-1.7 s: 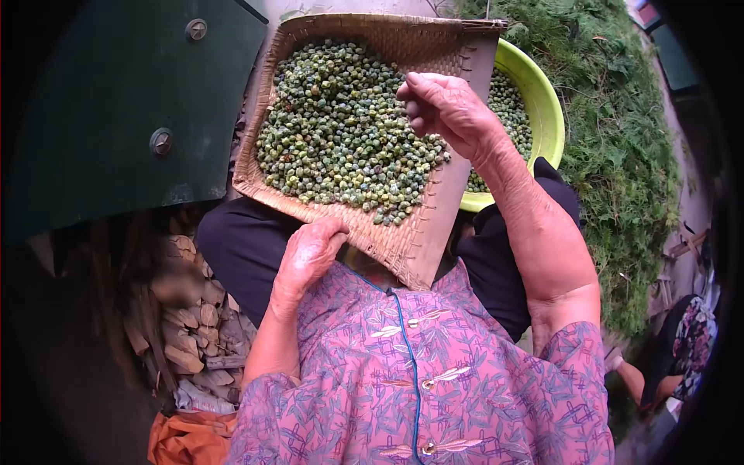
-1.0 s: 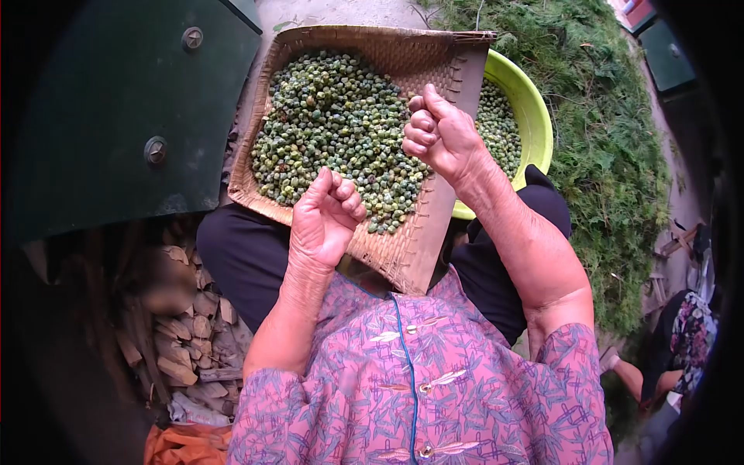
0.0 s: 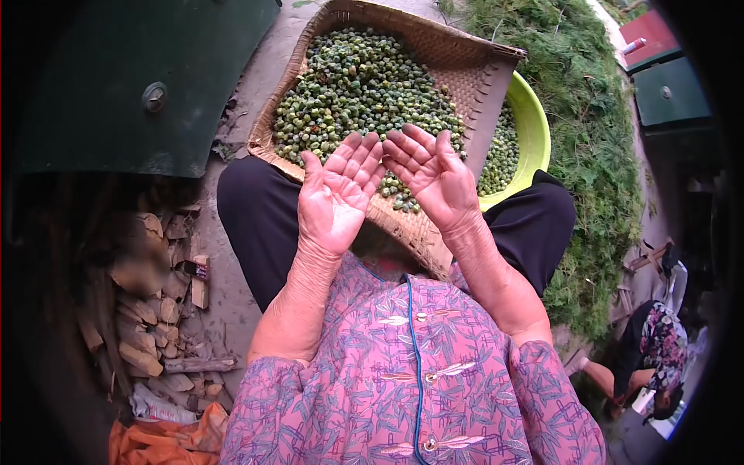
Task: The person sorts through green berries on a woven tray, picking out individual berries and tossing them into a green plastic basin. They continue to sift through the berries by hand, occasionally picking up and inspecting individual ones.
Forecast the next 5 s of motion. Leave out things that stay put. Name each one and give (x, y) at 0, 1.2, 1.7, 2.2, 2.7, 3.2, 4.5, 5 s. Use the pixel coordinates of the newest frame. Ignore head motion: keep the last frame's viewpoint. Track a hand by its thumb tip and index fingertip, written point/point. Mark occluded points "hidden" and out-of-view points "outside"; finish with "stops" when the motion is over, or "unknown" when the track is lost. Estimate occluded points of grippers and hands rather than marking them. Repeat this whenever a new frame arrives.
right hand: (451, 130)/(406, 129) (420, 165)/(368, 165) (416, 167)/(386, 167) (404, 170)/(374, 167) (382, 189)/(374, 184) (423, 148)/(417, 137) (365, 138)/(368, 137) (379, 129)/(381, 127)

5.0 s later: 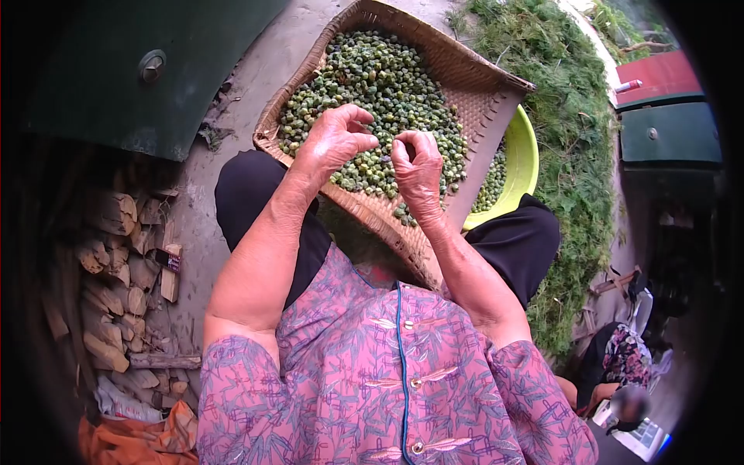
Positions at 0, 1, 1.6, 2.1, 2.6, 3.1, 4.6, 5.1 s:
single green berry: hidden (401, 156) (399, 149) (389, 134) hidden hidden hidden hidden
left hand: (374, 141)/(373, 122) (397, 147)/(400, 144) (395, 140)/(400, 141) (382, 134)/(387, 123) (399, 134)/(401, 129) (356, 87)/(360, 89) unknown
right hand: (398, 141)/(401, 140) (411, 142)/(404, 148) (403, 151)/(401, 156) (387, 197)/(387, 200) (371, 253)/(364, 249) (396, 162)/(393, 156) (399, 118)/(407, 98) (385, 203)/(380, 183)

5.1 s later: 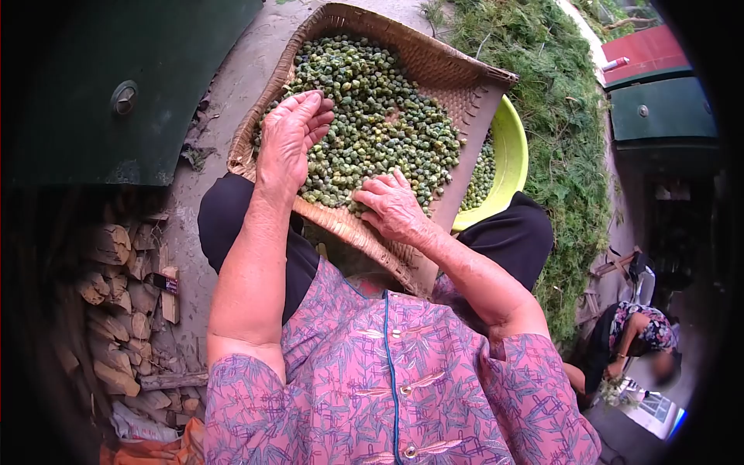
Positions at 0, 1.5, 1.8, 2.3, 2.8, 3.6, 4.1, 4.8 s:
left hand: (313, 94)/(319, 94) (602, 289)/(591, 246) (641, 383)/(636, 345) (639, 391)/(630, 370) (621, 424)/(608, 406) (577, 462)/(556, 457) (572, 441)/outside (540, 406)/(519, 423)
right hand: (367, 216)/(360, 196) (439, 184)/(439, 171) (432, 190)/(429, 177) (430, 193)/(434, 185) (430, 194)/(435, 187) (427, 192)/(429, 184) stops

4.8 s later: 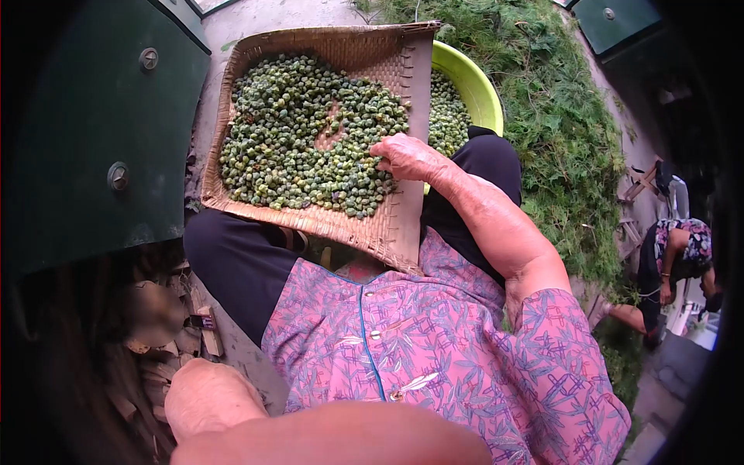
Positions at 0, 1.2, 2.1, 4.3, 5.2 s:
left hand: (395, 369)/(387, 393) (487, 316)/(448, 300) (466, 297)/(431, 273) unknown

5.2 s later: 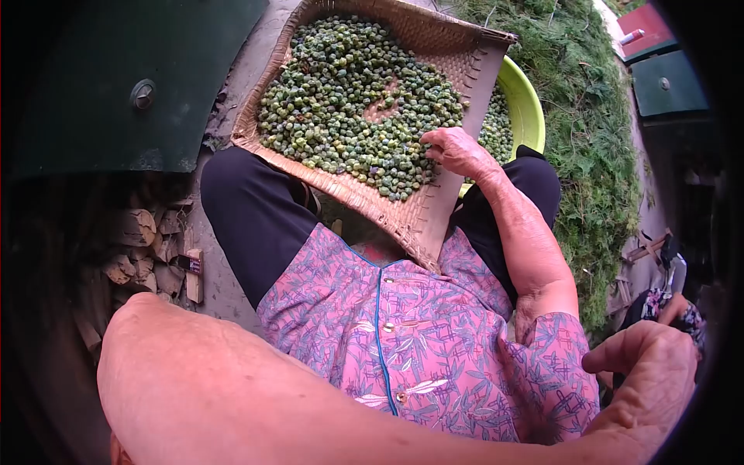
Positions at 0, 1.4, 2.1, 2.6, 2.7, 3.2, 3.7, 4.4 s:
right hand: (428, 155)/(424, 141) (430, 154)/(426, 139) (430, 156)/(427, 145) (438, 160)/(435, 148) (438, 160)/(435, 150) (374, 183)/(360, 171) (354, 130)/(345, 117) (344, 122)/(341, 112)

